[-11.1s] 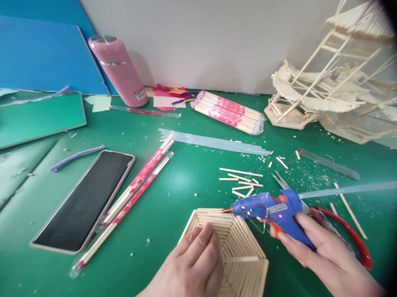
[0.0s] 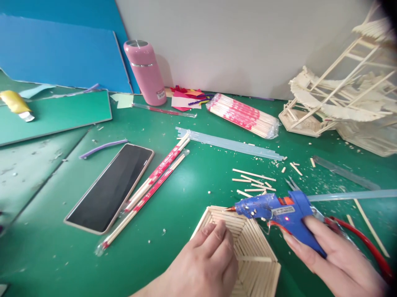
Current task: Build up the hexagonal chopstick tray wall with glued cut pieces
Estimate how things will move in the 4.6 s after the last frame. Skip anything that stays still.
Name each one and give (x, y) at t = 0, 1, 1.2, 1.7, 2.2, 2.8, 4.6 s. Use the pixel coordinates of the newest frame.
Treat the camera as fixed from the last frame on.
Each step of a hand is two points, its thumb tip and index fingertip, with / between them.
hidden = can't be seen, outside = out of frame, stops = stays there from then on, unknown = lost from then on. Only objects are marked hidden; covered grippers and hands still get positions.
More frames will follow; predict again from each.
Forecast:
blue hot glue gun: (284, 213) (310, 221) (312, 222) (309, 221) (263, 209) (262, 209) hidden
right hand: (287, 239)/(282, 216) (315, 249)/(307, 225) (318, 252)/(304, 227) (315, 251)/(302, 225) (272, 232)/(259, 212) (272, 234)/(260, 210) unknown

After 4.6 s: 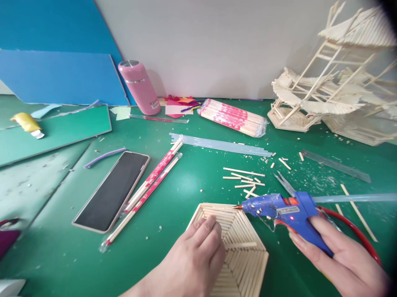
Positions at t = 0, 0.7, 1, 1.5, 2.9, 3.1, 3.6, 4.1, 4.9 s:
blue hot glue gun: hidden (316, 185) (301, 175) stops
short cut chopstick piece: (238, 245) (234, 230) (223, 204) (219, 215) (210, 205) (210, 205) (211, 205) (221, 204) (221, 204)
left hand: (220, 256)/(224, 243) (212, 238)/(215, 233) (200, 212)/(208, 214) (210, 219)/(218, 224) (199, 209)/(202, 207) (199, 209)/(206, 204) stops

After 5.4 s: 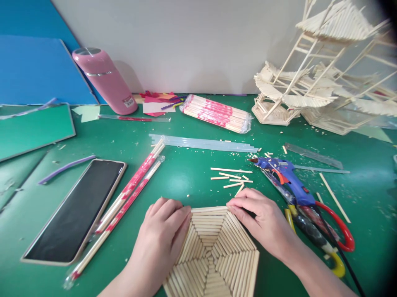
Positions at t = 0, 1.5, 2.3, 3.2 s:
short cut chopstick piece: (210, 210) (211, 210) (205, 212) (200, 212)
left hand: (187, 217)/(194, 214) (197, 212)/(203, 216) (183, 220)/(183, 218) (185, 222)/(189, 225)
right hand: (234, 207)/(226, 212) (232, 190)/(234, 198) (216, 213)/(208, 209) (208, 210)/(207, 219)

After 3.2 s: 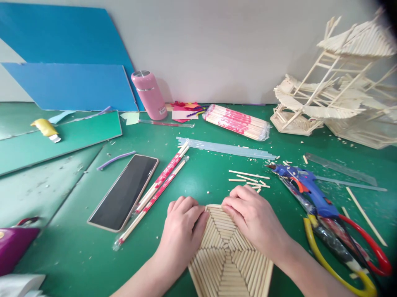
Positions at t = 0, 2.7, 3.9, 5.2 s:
short cut chopstick piece: (219, 206) (227, 206) stops
left hand: (206, 212)/(209, 216) (232, 206)/(233, 205) (207, 209)/(206, 208) (207, 212)/(208, 210)

